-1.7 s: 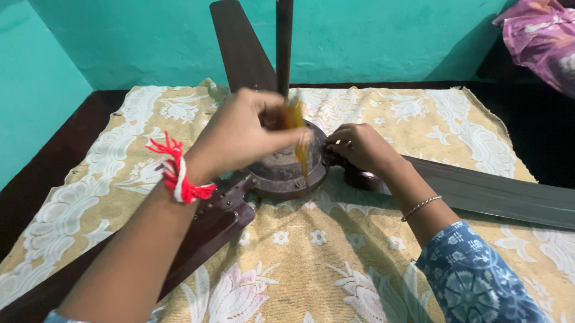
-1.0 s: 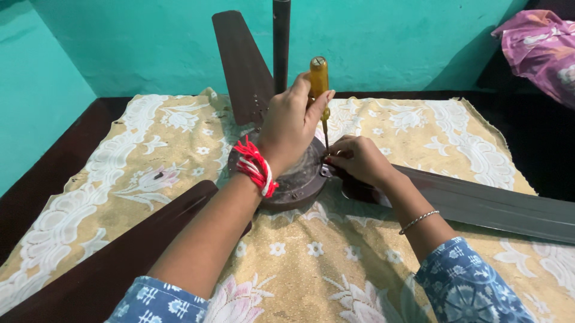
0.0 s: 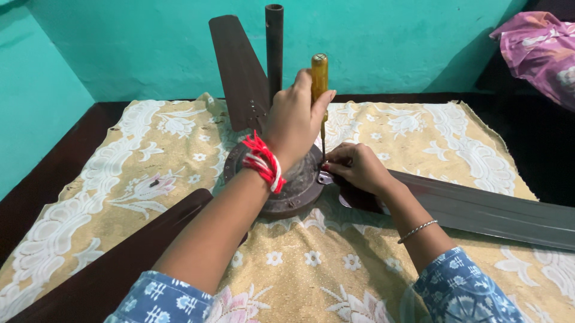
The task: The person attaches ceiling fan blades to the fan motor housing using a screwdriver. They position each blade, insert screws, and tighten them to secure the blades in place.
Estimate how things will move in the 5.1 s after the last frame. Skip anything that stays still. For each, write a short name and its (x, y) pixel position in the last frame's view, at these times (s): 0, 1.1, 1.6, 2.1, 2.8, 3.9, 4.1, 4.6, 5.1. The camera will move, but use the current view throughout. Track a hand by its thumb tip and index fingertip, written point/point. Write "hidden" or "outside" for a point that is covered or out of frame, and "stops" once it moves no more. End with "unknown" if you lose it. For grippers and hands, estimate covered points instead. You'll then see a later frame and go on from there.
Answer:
yellow-handled screwdriver: (321, 102) (349, 77) (345, 69) (338, 94) (345, 75) (346, 77) (339, 78) (341, 73) (339, 82)
left hand: (336, 88)/(317, 79) (363, 72)/(367, 32) (359, 66)/(350, 54) (358, 51)/(360, 36) (367, 53)/(368, 42) (367, 63)/(363, 48) (359, 49)/(357, 30) (362, 52)/(357, 39) (359, 57)/(355, 46)

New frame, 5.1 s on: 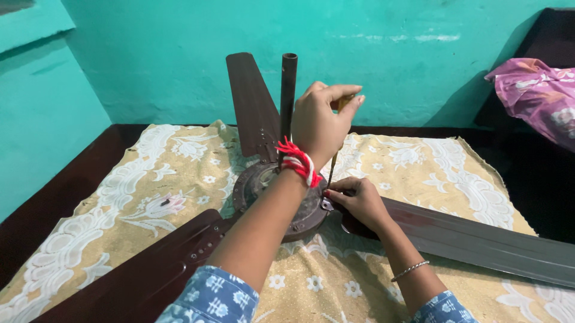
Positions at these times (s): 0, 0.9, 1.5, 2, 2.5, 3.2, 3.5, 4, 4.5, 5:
yellow-handled screwdriver: (341, 121) (346, 116) (342, 127) (347, 114) (341, 134) (343, 116) (350, 114) (343, 117) (343, 117) (338, 117)
dark brown fan blade: (467, 240) (465, 240) (467, 239) (471, 240) (471, 241) (471, 242) (474, 241) (465, 241) (467, 243) (469, 227)
left hand: (359, 100)/(355, 90) (365, 100)/(360, 91) (368, 95)/(368, 83) (369, 104)/(361, 92) (366, 97)/(363, 91) (360, 103)/(360, 96) (368, 105)/(365, 96) (361, 101)/(363, 94) (361, 100)/(364, 94) (354, 96)/(355, 87)
right hand: (329, 193)/(330, 191) (329, 194)/(328, 189) (329, 193)/(329, 190) (327, 192)/(328, 188) (328, 192)/(328, 191) (335, 194)/(327, 188) (337, 194)/(332, 182) (350, 229)/(363, 184) (383, 252)/(364, 190) (392, 249)/(360, 197)

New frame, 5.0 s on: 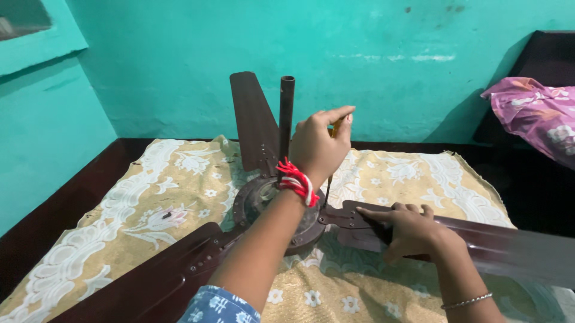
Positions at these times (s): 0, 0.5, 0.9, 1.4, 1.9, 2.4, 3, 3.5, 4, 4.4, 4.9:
yellow-handled screwdriver: (336, 135) (341, 136) (342, 138) (340, 135) (336, 145) (334, 144) (339, 134) (342, 141) (336, 154) (337, 152) (340, 140)
left hand: (351, 115)/(352, 107) (357, 122)/(358, 108) (359, 122)/(361, 109) (356, 114)/(357, 104) (357, 121)/(354, 112) (350, 115)/(353, 105) (355, 122)/(350, 110) (361, 121)/(362, 104) (351, 120)/(353, 104) (353, 119)/(361, 113) (349, 107)/(348, 136)
right hand: (391, 266)/(359, 213) (394, 265)/(358, 210) (396, 265)/(357, 212) (395, 267)/(356, 212) (397, 263)/(356, 210) (398, 264)/(356, 211) (397, 264)/(357, 210) (397, 267)/(357, 212) (397, 266)/(359, 211) (394, 265)/(358, 211) (345, 258)/(333, 202)

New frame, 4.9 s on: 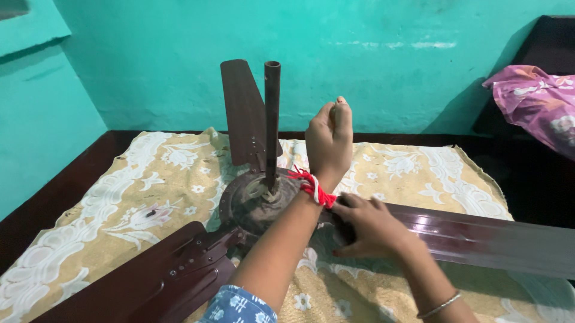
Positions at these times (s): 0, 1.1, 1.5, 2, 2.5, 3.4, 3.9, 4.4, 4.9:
yellow-handled screwdriver: (333, 135) (335, 121) (309, 128) (306, 123) (351, 132) (332, 133) (319, 139) (317, 136) (319, 129)
dark brown fan blade: (463, 239) (463, 238) (456, 238) (450, 235) (464, 239) (462, 237) (457, 237) (462, 236) (454, 240)
left hand: (343, 99)/(343, 130) (346, 99)/(348, 126) (316, 103)/(322, 131) (313, 97)/(320, 123) (371, 106)/(360, 150) (343, 106)/(349, 141) (331, 114)/(334, 145) (328, 110)/(335, 139) (330, 97)/(331, 140)
right hand: (340, 257)/(328, 199) (334, 238)/(333, 216) (340, 241)/(324, 202) (333, 238)/(325, 201) (344, 248)/(335, 219) (344, 245)/(324, 205) (336, 256)/(324, 204) (337, 254)/(327, 207) (346, 253)/(324, 204)

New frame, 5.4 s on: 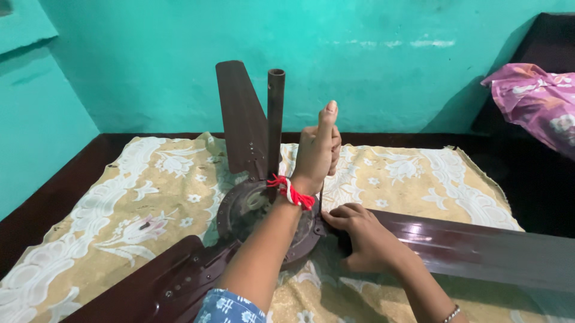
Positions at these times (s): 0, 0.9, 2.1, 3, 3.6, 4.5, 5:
yellow-handled screwdriver: (324, 157) (316, 295) stops
dark brown fan blade: (463, 249) (458, 247) (456, 245) (453, 254) (453, 261) (457, 256) (459, 255)
left hand: (329, 108)/(321, 149) (370, 314)/(353, 289) (310, 215)/(309, 199) (312, 222)/(310, 218) stops
right hand: (346, 264)/(322, 212) (363, 248)/(367, 200) (347, 275)/(339, 207) (362, 275)/(323, 221) (360, 281)/(324, 222) (367, 278)/(325, 221) (367, 277)/(324, 221)

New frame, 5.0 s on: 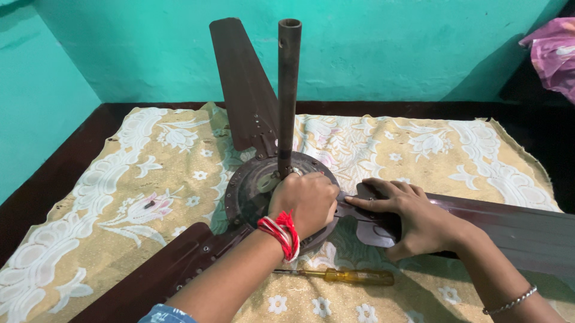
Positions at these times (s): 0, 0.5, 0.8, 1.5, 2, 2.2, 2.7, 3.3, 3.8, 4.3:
dark brown fan blade: (478, 231) (481, 223) (457, 211) (457, 211) (457, 211) (457, 211) (457, 211) (457, 211) (491, 221) (487, 209)
left hand: (333, 199)/(325, 201) (339, 199)/(335, 193) (310, 201)/(325, 183) (143, 190)/(129, 157) (150, 207)/(159, 186) (154, 207)/(157, 198) (150, 190)/(148, 186) (239, 146)/(230, 134) (378, 231)/(375, 220) (360, 277)/(347, 277)
right hand: (392, 262)/(344, 200) (372, 265)/(348, 190) (337, 242)/(334, 170) (178, 215)/(176, 173) (186, 218)/(198, 203) (193, 216)/(201, 204) (168, 215)/(180, 196) (346, 257)/(343, 196) (384, 247)/(365, 194) (390, 240)/(364, 193)

